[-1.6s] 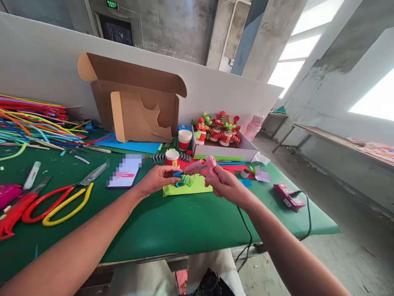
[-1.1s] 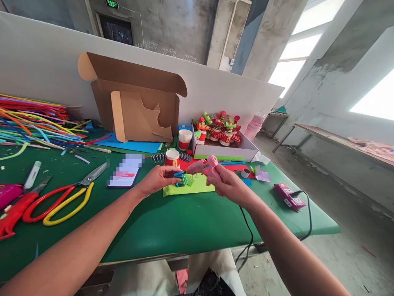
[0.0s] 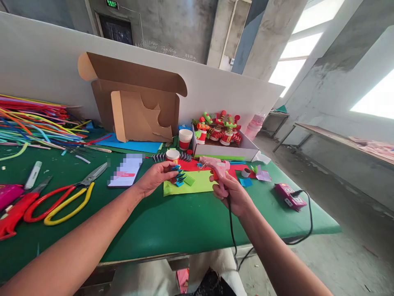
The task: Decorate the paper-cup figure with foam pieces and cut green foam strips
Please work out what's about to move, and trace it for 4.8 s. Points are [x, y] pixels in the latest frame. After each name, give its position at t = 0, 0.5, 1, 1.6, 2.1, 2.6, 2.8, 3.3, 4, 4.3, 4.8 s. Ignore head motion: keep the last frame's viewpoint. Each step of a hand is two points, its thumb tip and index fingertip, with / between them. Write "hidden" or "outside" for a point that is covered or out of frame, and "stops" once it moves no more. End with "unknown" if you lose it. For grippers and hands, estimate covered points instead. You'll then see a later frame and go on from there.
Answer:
pink hot glue gun: [219, 169] [256, 191] [255, 196] stops
left hand: [180, 172]/[180, 167] [180, 172]/[180, 169] [183, 175]/[183, 170] [179, 164]/[174, 161] [178, 166]/[176, 162] [175, 165]/[179, 163] [177, 167]/[181, 165] [178, 169]/[181, 167] [178, 167]/[178, 163] [169, 156]/[167, 161] [176, 168]/[177, 167]
right hand: [216, 173]/[215, 173] [251, 197]/[252, 201] [236, 180]/[241, 188] [176, 168]/[176, 163] [179, 168]/[178, 163] [180, 166]/[179, 162] [181, 166]/[180, 163] [181, 166]/[180, 164] [181, 166]/[179, 164] [179, 166]/[183, 164] [176, 178]/[176, 170]

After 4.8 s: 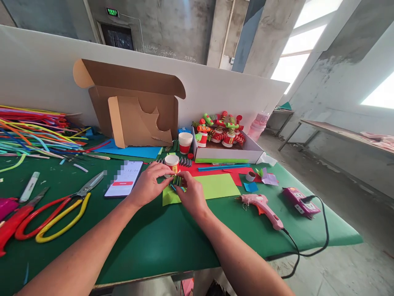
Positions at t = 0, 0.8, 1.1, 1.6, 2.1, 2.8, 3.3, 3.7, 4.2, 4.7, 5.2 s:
blue and green accordion-folded strip: [177, 180] [179, 175] [179, 175] [184, 171] [180, 175] [180, 177] [184, 176] [180, 183] [177, 179] [176, 176] [177, 175]
left hand: [175, 176]/[176, 175] [169, 170]/[168, 174] [171, 174]/[170, 178] [152, 159]/[154, 156] [170, 176]/[183, 170] [173, 179]/[185, 172] [171, 176]/[178, 164] [181, 189]/[186, 173] [178, 182]/[178, 171] [176, 178]/[177, 167] [176, 181]/[179, 167]
right hand: [175, 186]/[174, 178] [178, 174]/[184, 174] [176, 177]/[183, 175] [185, 169]/[185, 165] [183, 171]/[182, 169] [183, 171]/[182, 172] [187, 165]/[181, 175] [185, 167]/[178, 182] [182, 167]/[175, 183] [180, 170]/[175, 186] [178, 175]/[176, 176]

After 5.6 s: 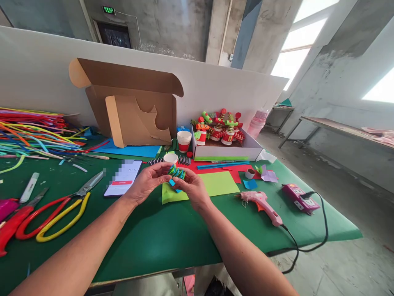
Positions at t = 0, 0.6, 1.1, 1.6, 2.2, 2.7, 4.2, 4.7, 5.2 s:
pink hot glue gun: [261, 202] [261, 202] [261, 202] [261, 202] [262, 199] [230, 181] [199, 175] [199, 174] [205, 176]
blue and green accordion-folded strip: [177, 173] [174, 174] [173, 174] [176, 179] [176, 181] stops
left hand: [173, 175]/[174, 165] [176, 176]/[176, 166] [173, 176]/[173, 166] [175, 180]/[176, 171] [176, 182]/[175, 172] [176, 182]/[176, 174] [179, 188]/[179, 176] [179, 188]/[180, 175] [178, 185]/[178, 174]
right hand: [172, 178]/[174, 170] [177, 172]/[176, 172] [176, 171]/[176, 174] [255, 188]/[252, 184] [266, 208]/[273, 210] [230, 189]/[222, 188] [199, 187]/[205, 188] [200, 186]/[206, 187] [203, 182]/[204, 185]

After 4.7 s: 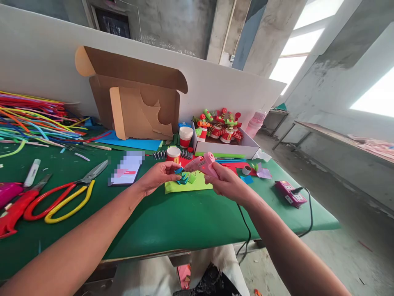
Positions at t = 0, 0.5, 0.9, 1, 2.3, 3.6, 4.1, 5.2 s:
pink hot glue gun: [206, 164] [211, 166] [235, 169] [248, 178] [258, 193] stops
blue and green accordion-folded strip: [182, 175] [183, 173] [183, 172] [183, 172] [181, 169] [184, 169] [189, 171] [181, 166]
left hand: [184, 178]/[183, 168] [183, 175]/[181, 166] [181, 173]/[181, 165] [182, 173]/[182, 165] [181, 168]/[180, 161] [180, 168]/[185, 163] [189, 181]/[194, 165] [183, 162]/[179, 166]
right hand: [204, 176]/[210, 177] [207, 172]/[207, 176] [231, 176]/[228, 180] [243, 184]/[241, 186] [181, 160]/[178, 166] [185, 162]/[181, 165] [192, 156]/[183, 161] [186, 158]/[178, 164]

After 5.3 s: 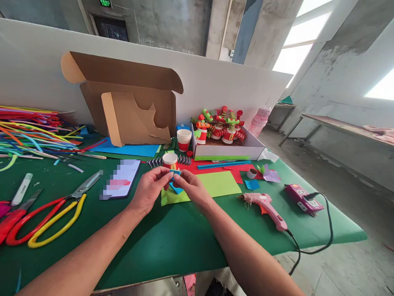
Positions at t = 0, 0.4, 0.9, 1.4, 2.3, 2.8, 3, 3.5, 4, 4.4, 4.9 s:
left hand: [176, 172]/[174, 174] [181, 176]/[176, 177] [181, 176]/[176, 177] [180, 177]/[176, 178] [178, 175]/[177, 165] [182, 179]/[175, 178] [179, 177]/[174, 179] [179, 175]/[174, 178] [177, 176]/[172, 183] [176, 175]/[172, 182] [178, 178]/[168, 186]

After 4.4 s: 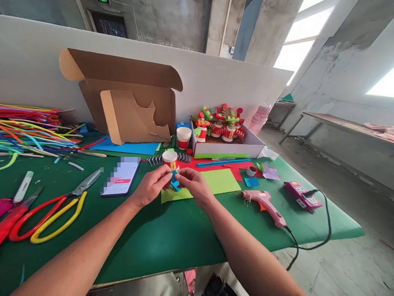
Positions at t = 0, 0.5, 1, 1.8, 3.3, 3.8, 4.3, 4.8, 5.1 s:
left hand: [176, 173]/[172, 180] [177, 175]/[168, 183] [179, 175]/[175, 182] [178, 185]/[184, 177] [176, 178]/[177, 167] [176, 178]/[176, 167] [178, 182]/[179, 173] [178, 183]/[180, 175] [178, 183]/[181, 176]
right hand: [173, 175]/[176, 176] [174, 172]/[178, 174] [191, 158]/[174, 168] [190, 165]/[177, 170] [180, 166]/[172, 172] [178, 165]/[172, 176] [173, 169]/[169, 178] stops

